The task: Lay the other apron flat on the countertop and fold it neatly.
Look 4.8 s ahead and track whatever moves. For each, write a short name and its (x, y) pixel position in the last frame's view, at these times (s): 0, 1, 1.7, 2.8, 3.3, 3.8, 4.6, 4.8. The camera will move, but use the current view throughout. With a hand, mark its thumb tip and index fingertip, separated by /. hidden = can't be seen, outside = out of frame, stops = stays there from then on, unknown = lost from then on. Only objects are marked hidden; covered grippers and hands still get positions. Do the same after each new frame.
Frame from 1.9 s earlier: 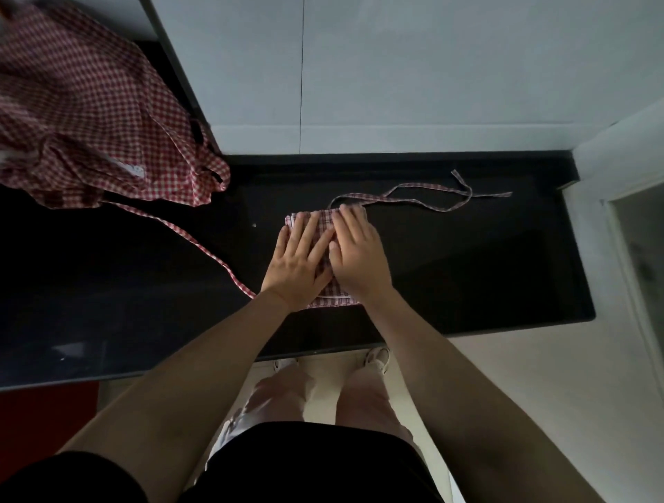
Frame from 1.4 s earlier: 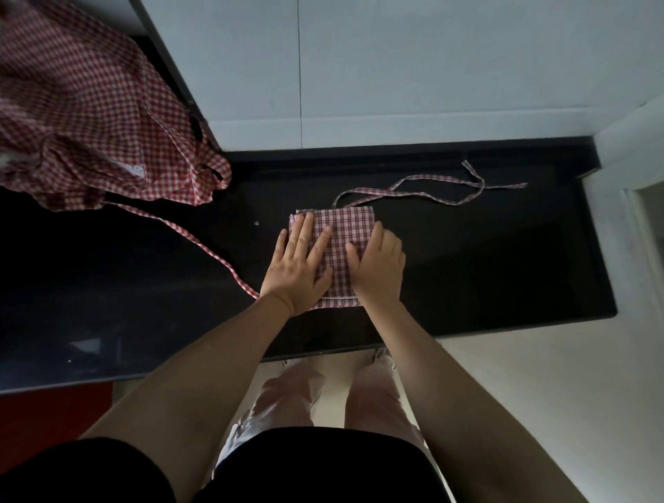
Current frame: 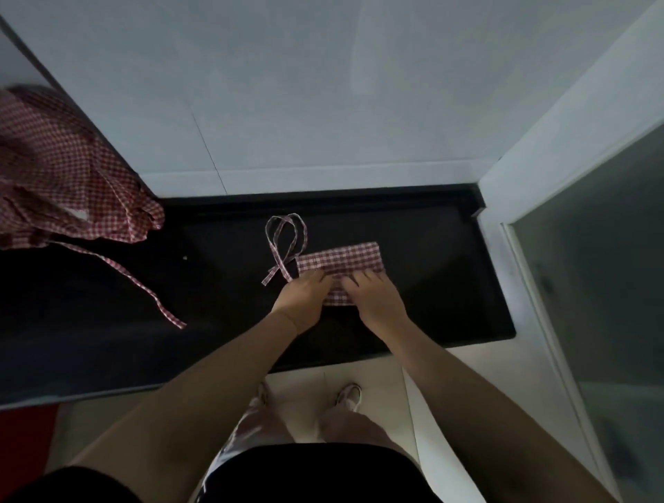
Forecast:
maroon plaid apron with white piping: (340, 272) (348, 276) (365, 241) (247, 144) (208, 127) (247, 133) (226, 129) (247, 195)
left hand: (322, 297)/(330, 285) (348, 281)/(342, 300) (368, 225)/(367, 224) (260, 126)/(220, 144) (242, 115)/(237, 117) (236, 142)/(231, 120) (215, 126)/(189, 147) (233, 175)/(232, 172)
right hand: (351, 301)/(344, 288) (370, 268)/(373, 269) (373, 253)/(367, 243) (306, 90)/(278, 61) (271, 151)/(238, 97) (263, 144)/(271, 104) (270, 149)/(283, 170) (232, 137)/(245, 159)

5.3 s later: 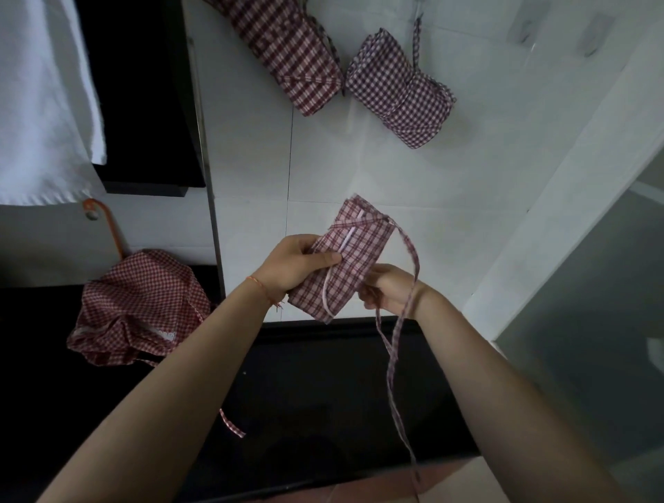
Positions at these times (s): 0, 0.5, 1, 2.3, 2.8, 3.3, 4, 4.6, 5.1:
maroon plaid apron with white piping: (341, 258) (325, 272) (317, 259) (339, 350) (321, 286) (333, 276) (344, 355) (363, 388) (366, 389)
left hand: (341, 258)/(340, 253) (323, 265)/(300, 257) (320, 255)/(323, 251) (352, 340)/(351, 321) (320, 280)/(323, 280) (330, 269)/(343, 271) (336, 348)/(339, 341) (362, 376)/(365, 376) (366, 372)/(371, 372)
right hand: (353, 280)/(353, 285) (371, 256)/(358, 266) (348, 284)/(376, 299) (348, 315)/(355, 314) (348, 290)/(350, 308) (354, 272)/(367, 303) (351, 339)/(358, 354) (371, 376)/(370, 383) (372, 380)/(370, 386)

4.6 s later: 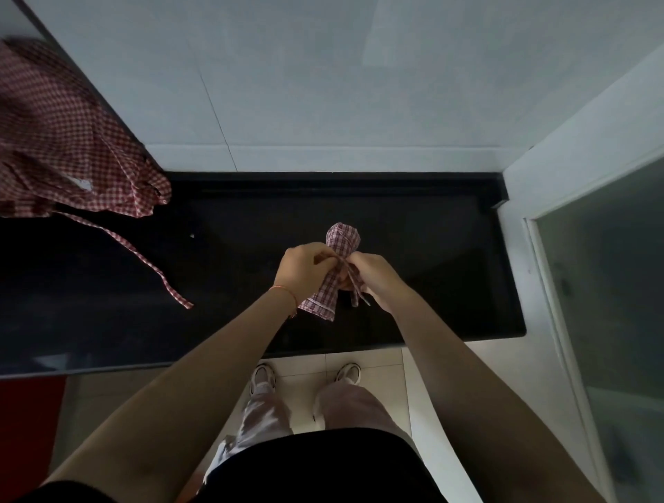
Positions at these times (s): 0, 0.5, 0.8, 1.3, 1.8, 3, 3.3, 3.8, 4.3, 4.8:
maroon plaid apron with white piping: (333, 273) (336, 276) (337, 279) (339, 280) (341, 276) (345, 266) (342, 266) (335, 263) (331, 256) (338, 265)
left hand: (335, 259)/(339, 258) (339, 255)/(346, 256) (343, 260)/(352, 258) (349, 265)/(355, 264) (339, 242)/(340, 258) (350, 249)/(361, 251) (337, 241)/(347, 242) (318, 239)/(334, 247) (300, 241)/(316, 251) (329, 242)/(336, 252)
right hand: (347, 259)/(343, 269) (345, 267)/(341, 274) (336, 248)/(340, 275) (352, 258)/(347, 261) (360, 257)/(357, 255) (354, 249)/(362, 248) (349, 252)/(350, 252) (350, 252)/(345, 254) (349, 261)/(349, 254) (350, 268)/(352, 260)

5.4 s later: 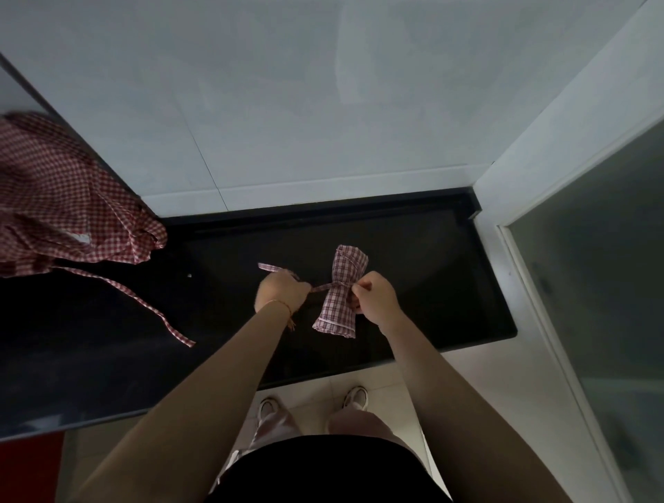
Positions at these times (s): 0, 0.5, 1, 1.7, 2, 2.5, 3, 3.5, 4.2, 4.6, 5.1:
maroon plaid apron with white piping: (341, 290) (344, 291) (343, 288) (335, 288) (334, 299) (331, 289) (333, 292) (341, 287) (346, 280) (346, 283) (345, 252)
left hand: (305, 285)/(298, 295) (333, 273)/(334, 287) (355, 272)/(359, 271) (345, 266)/(352, 267) (353, 273)/(353, 283) (341, 263)/(343, 275) (349, 263)/(336, 258) (340, 265)/(343, 261) (343, 271)/(342, 271) (319, 274)/(315, 281) (330, 242)/(323, 254)
right hand: (355, 286)/(354, 284) (362, 286)/(361, 286) (360, 288)/(354, 289) (348, 277)/(351, 289) (346, 244)/(343, 259) (348, 272)/(348, 266) (344, 272)/(345, 267) (345, 272)/(345, 257) (351, 274)/(344, 273) (373, 279)/(372, 273) (376, 226)/(372, 221)

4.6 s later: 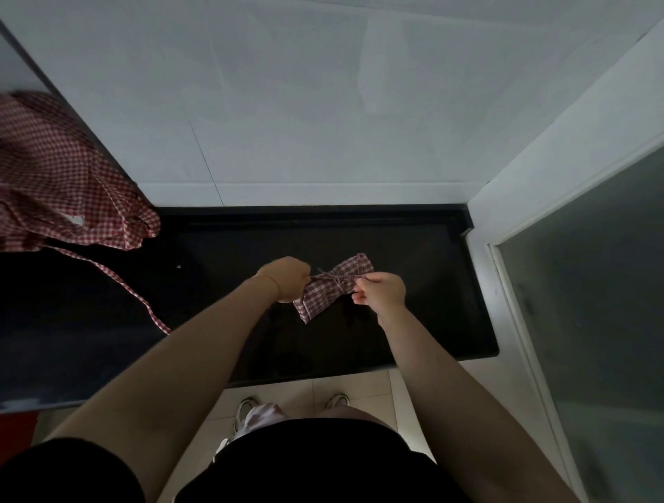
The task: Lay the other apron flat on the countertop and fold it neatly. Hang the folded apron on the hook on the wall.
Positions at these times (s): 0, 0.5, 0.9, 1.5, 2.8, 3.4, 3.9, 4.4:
maroon plaid apron with white piping: (333, 287) (333, 256) (368, 85) outside outside outside outside outside
left hand: (307, 275)/(303, 282) (319, 244)/(311, 255) (359, 15)/(324, 67) outside unknown
right hand: (360, 285)/(359, 279) (366, 233)/(363, 228) outside outside unknown

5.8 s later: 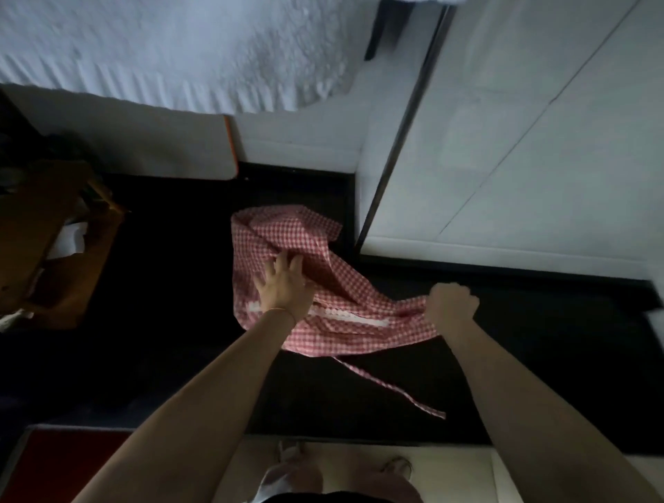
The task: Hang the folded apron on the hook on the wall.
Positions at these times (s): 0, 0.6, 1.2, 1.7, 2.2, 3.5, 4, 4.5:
red gingham apron with lace trim: (311, 288) (473, 357) outside outside hidden outside (648, 419) outside
left hand: (308, 285)/(300, 255) (433, 302)/(438, 293) (545, 271)/(535, 280) unknown
right hand: (429, 305)/(437, 309) (483, 308)/(478, 305) outside unknown

